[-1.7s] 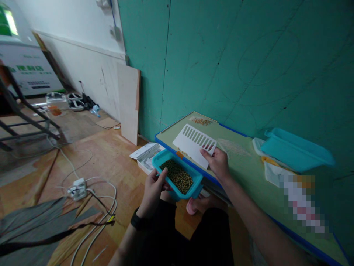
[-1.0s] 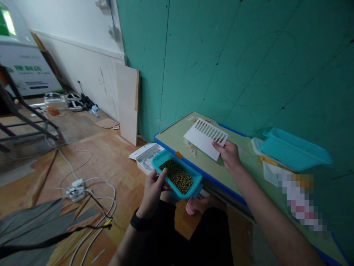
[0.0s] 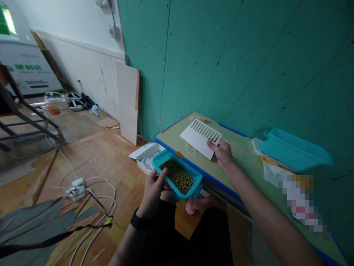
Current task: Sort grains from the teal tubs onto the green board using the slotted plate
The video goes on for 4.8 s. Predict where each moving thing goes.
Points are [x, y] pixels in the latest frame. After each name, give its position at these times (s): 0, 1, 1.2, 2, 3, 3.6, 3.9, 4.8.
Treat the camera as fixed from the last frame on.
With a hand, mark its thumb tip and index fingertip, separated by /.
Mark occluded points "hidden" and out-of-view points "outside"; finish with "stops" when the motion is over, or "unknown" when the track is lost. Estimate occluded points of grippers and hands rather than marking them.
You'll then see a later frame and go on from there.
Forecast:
white slotted plate: [201, 138] [191, 141] [189, 141] [187, 142] [208, 137] [196, 137] [196, 136] [188, 137]
right hand: [206, 141]/[208, 141] [197, 143]/[199, 143] [195, 143]/[197, 143] [192, 145]/[194, 144] [212, 140]/[215, 140] [201, 138]/[205, 138] [201, 138]/[204, 138] [192, 140]/[194, 140]

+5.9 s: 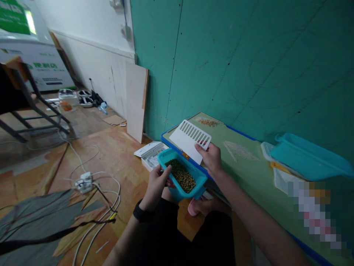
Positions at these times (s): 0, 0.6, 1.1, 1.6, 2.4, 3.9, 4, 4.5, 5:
white slotted plate: [190, 140] [201, 137] [193, 144] [225, 147] [226, 154] [211, 156] [211, 156] [198, 151] [178, 146]
right hand: [195, 144]/[196, 145] [205, 140]/[207, 140] [198, 147]/[199, 147] [230, 151]/[231, 149] [232, 159]/[233, 157] [218, 160]/[219, 158] [218, 161]/[219, 159] [204, 161]/[204, 159] [188, 157]/[184, 151]

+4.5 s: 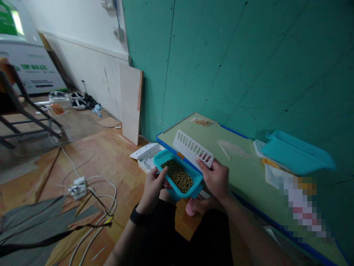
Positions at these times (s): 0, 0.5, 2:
teal tub of beans: [179, 174] [176, 175] [197, 197]
white slotted plate: [193, 150] [174, 147] [233, 159]
left hand: [169, 167]/[165, 173] [170, 169]/[166, 173] [188, 194]/[185, 197]
right hand: [199, 160]/[199, 158] [184, 157]/[180, 151] [244, 168]/[239, 166]

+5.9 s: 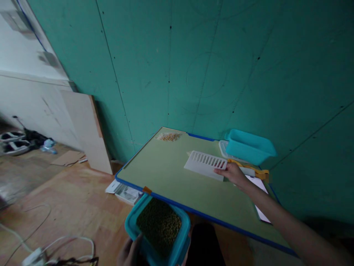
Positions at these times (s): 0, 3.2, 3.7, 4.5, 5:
teal tub of beans: [158, 230] hidden hidden [144, 230] [147, 234]
white slotted plate: [205, 165] [174, 135] [173, 136] [167, 138] [168, 140]
right hand: [213, 170]/[213, 168] [178, 137]/[179, 134] [175, 137]/[177, 136] [170, 142]/[172, 143] [171, 143]/[173, 144]

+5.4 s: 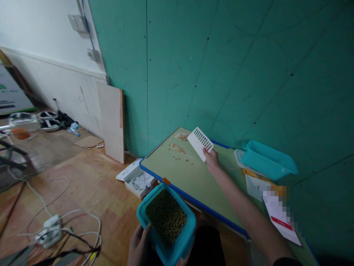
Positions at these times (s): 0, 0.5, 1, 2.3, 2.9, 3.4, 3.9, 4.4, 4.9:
teal tub of beans: [166, 221] [166, 215] [171, 209] [163, 205] [162, 201] [164, 202] stops
white slotted plate: [200, 143] [199, 157] [200, 167] [185, 171] [197, 151] [196, 152] [194, 153] [192, 154] [191, 156]
left hand: [153, 222]/[154, 222] [154, 213]/[154, 214] [159, 205]/[159, 209] [151, 199]/[149, 202] [153, 198]/[151, 203] [156, 199]/[154, 204] stops
right hand: [202, 147]/[201, 148] [204, 163]/[203, 165] [208, 174]/[204, 173] [193, 176]/[188, 174] [202, 156]/[202, 158] [202, 156]/[201, 158] [201, 157]/[199, 157] [199, 158]/[197, 158] [199, 159]/[197, 158]

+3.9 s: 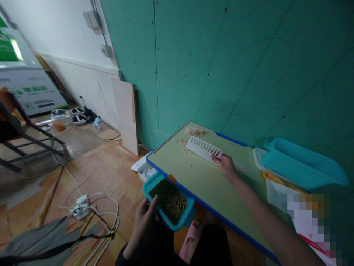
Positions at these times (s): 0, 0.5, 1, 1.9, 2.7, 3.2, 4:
white slotted plate: [204, 150] [201, 152] [200, 153] [217, 165] [199, 189] [198, 149] [188, 162]
right hand: [210, 155]/[209, 154] [208, 156]/[206, 156] [208, 157]/[206, 156] [223, 175]/[220, 173] [210, 200]/[202, 191] [204, 155]/[202, 156] [196, 168]/[192, 166]

